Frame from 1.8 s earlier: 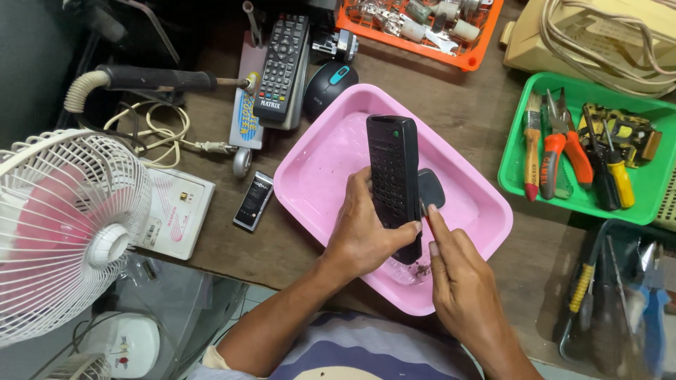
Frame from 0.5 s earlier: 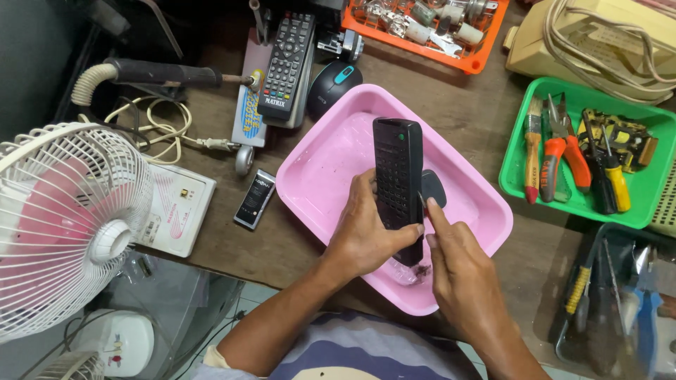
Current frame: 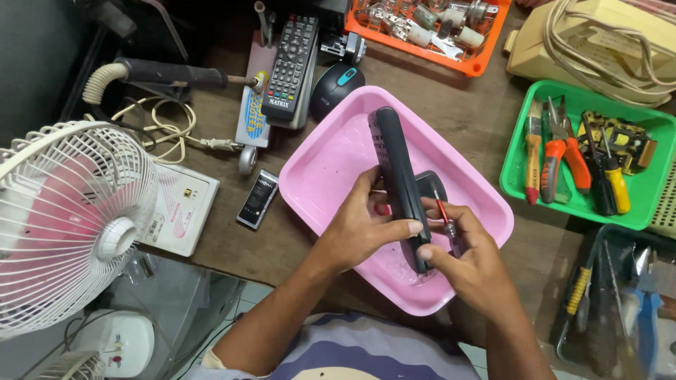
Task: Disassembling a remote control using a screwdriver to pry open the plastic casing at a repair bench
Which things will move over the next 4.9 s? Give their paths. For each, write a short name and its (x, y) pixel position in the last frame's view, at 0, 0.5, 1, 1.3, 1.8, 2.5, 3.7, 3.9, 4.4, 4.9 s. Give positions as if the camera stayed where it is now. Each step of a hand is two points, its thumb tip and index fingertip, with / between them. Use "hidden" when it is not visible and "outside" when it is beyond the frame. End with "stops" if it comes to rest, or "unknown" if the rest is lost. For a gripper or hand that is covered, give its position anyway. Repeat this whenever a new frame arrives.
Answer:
black remote control with green button: (401, 190) (400, 192) (401, 193) (405, 194) (393, 178) (389, 169) (387, 165) stops
small red screwdriver with clear handle: (446, 220) (435, 225) (438, 227) (438, 226) (449, 217) (431, 228) (425, 223) (428, 225) (424, 228) (420, 208)
left hand: (416, 225)/(396, 171) (415, 229)/(404, 183) (421, 226)/(405, 178) (425, 229)/(413, 186) (420, 217)/(382, 159) (415, 212)/(368, 160) (412, 206)/(362, 161) stops
right hand: (422, 249)/(432, 215) (421, 245)/(420, 205) (421, 244)/(424, 202) (425, 247)/(427, 206) (452, 231)/(440, 206) (435, 247)/(427, 209) (428, 235)/(421, 200) (429, 239)/(422, 203) (426, 242)/(417, 202) (423, 233)/(419, 194)

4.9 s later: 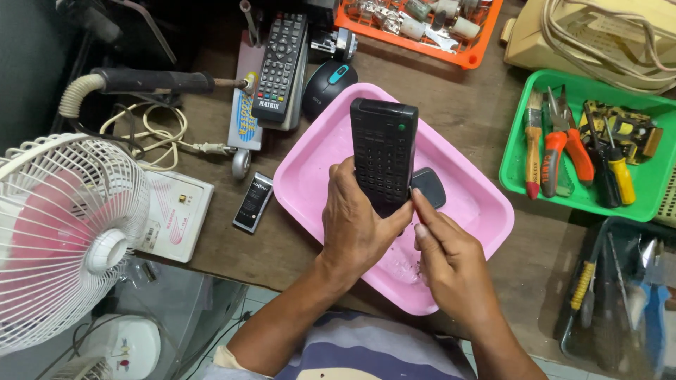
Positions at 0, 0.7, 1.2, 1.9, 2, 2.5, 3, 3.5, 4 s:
black remote control with green button: (383, 160) (392, 162) (392, 175) (384, 152) (381, 148) (381, 152) (379, 169) (372, 169) (373, 173)
small red screwdriver with clear handle: (416, 207) (431, 224) (431, 193) (418, 176) (419, 174) (418, 175) (423, 187) (415, 200) (408, 193)
left hand: (411, 203)/(357, 159) (415, 208)/(364, 154) (417, 211)/(378, 159) (402, 191)/(376, 135) (398, 176)/(372, 123) (395, 160)/(370, 110) (396, 183)/(362, 130) (396, 185)/(351, 138) (396, 188)/(350, 139)
right hand: (420, 232)/(415, 192) (433, 242)/(426, 201) (412, 221)/(417, 185) (389, 207)/(394, 155) (390, 205)/(394, 153) (393, 210)/(396, 154) (404, 211)/(405, 169) (418, 214)/(411, 179) (413, 209)/(403, 173)

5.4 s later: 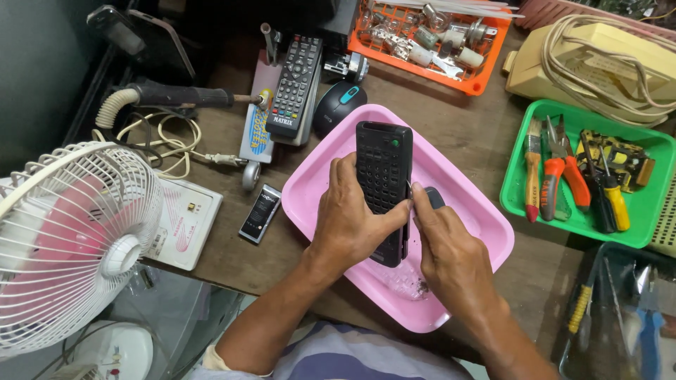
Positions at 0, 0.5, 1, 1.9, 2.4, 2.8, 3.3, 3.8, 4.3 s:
black remote control with green button: (384, 190) (388, 192) (394, 192) (397, 202) (401, 208) (403, 212) (393, 200) (402, 200) (413, 205)
small red screwdriver with clear handle: (412, 196) (433, 210) (432, 195) (431, 212) (434, 220) (437, 230) (459, 218) (448, 224) (454, 207)
left hand: (407, 203)/(365, 157) (404, 204)/(365, 152) (412, 209)/(370, 147) (419, 207)/(385, 149) (423, 227)/(397, 165) (423, 229)/(399, 162) (421, 215)/(371, 142) (434, 219)/(383, 152) (444, 221)/(392, 154)
right hand: (424, 226)/(416, 186) (430, 225)/(434, 188) (424, 206)/(429, 183) (406, 236)/(421, 203) (410, 245)/(423, 210) (410, 252)/(425, 219) (459, 235)/(450, 208) (448, 247)/(448, 210) (465, 250)/(460, 205)

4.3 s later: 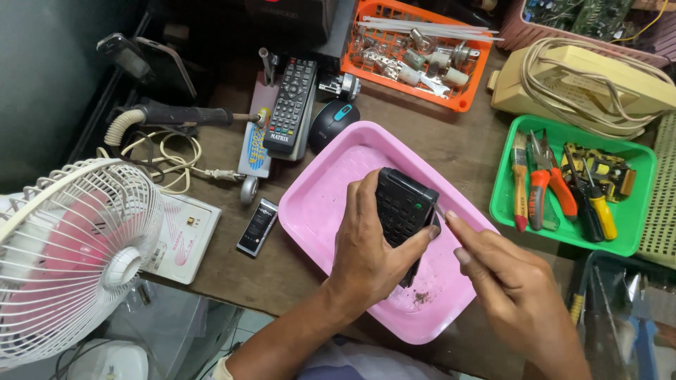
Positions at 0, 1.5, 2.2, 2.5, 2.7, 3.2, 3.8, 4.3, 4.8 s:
black remote control with green button: (405, 216) (412, 231) (413, 226) (411, 226) (410, 225) (411, 234) (412, 241) (407, 239) (408, 245)
small red screwdriver with clear handle: (444, 217) (441, 232) (440, 225) (442, 229) hidden hidden hidden hidden (434, 230)
left hand: (435, 231)/(383, 168) (424, 229)/(403, 172) (420, 241)/(401, 166) (422, 254)/(403, 169) (423, 259)/(406, 174) (424, 275)/(415, 191) (425, 284)/(412, 197) (421, 269)/(405, 186) (397, 204)/(388, 168)
right hand: (456, 259)/(449, 216) (426, 263)/(427, 211) (415, 261)/(432, 203) (419, 267)/(435, 205) (418, 271)/(436, 208) (413, 278)/(425, 204) (426, 286)/(429, 211) (419, 280)/(421, 208) (418, 246)/(413, 200)

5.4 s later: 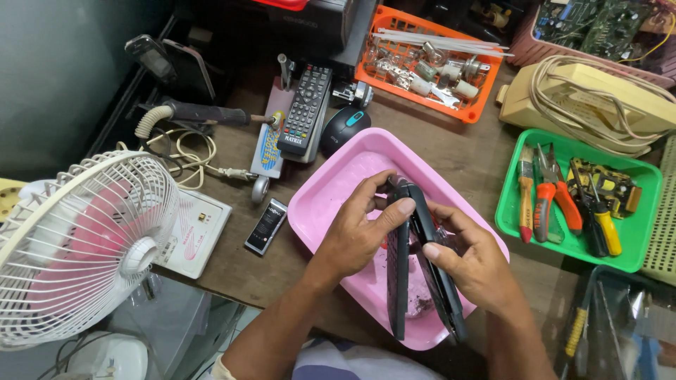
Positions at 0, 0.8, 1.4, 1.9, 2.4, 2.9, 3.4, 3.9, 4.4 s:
black remote control with green button: (418, 253) (402, 216) (387, 200) (386, 212) (393, 212) (399, 223) (418, 221) (409, 236) (416, 225)
small red screwdriver with clear handle: (443, 235) (448, 239) (445, 234) (445, 221) (506, 154) (452, 180) (461, 237) (451, 230) (447, 236)
dark battery cover: hidden (429, 219) (429, 219) (433, 225) (479, 161) (450, 150) stops
left hand: (407, 204)/(401, 178) (389, 162)/(378, 144) (367, 153)/(375, 131) (373, 151)/(376, 137) (375, 154)/(369, 140) (390, 168)/(384, 154) (400, 185)/(386, 162) (406, 204)/(432, 184) (413, 211)/(405, 161)
right hand: (425, 249)/(420, 207) (443, 249)/(442, 219) (434, 239)/(445, 238) (420, 241)/(447, 224) (467, 180)/(496, 150) (444, 198)/(449, 175) (430, 251)/(444, 219) (436, 246)/(440, 217) (421, 258)/(438, 211)

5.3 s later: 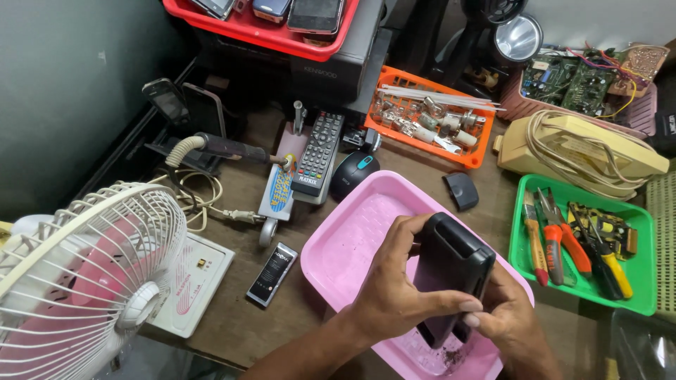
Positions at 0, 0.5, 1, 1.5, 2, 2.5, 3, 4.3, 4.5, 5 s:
black remote control with green button: (451, 274) (440, 289) (450, 283) (449, 287) (452, 289) (452, 289) (453, 276) (458, 274) (456, 274) (459, 282)
small red screwdriver with clear handle: (477, 267) (484, 261) (476, 278) (472, 283) (476, 285) (478, 284) (487, 289) hidden hidden hidden
left hand: (471, 299)/(443, 220) (443, 242)/(419, 228) (460, 259)/(436, 221) (460, 258)/(443, 200) (462, 262)/(449, 207) (460, 261)/(450, 211) (467, 277)/(442, 207) (474, 314)/(464, 221) (468, 305)/(460, 223) (472, 301)/(460, 228)
right hand: (467, 318)/(460, 258) (463, 288)/(483, 236) (454, 299)/(476, 239) (450, 294)/(463, 244) (459, 296)/(463, 249) (459, 296)/(462, 249) (456, 307)/(469, 252) (463, 327)/(481, 262) (457, 322)/(478, 256) (465, 310)/(476, 253)

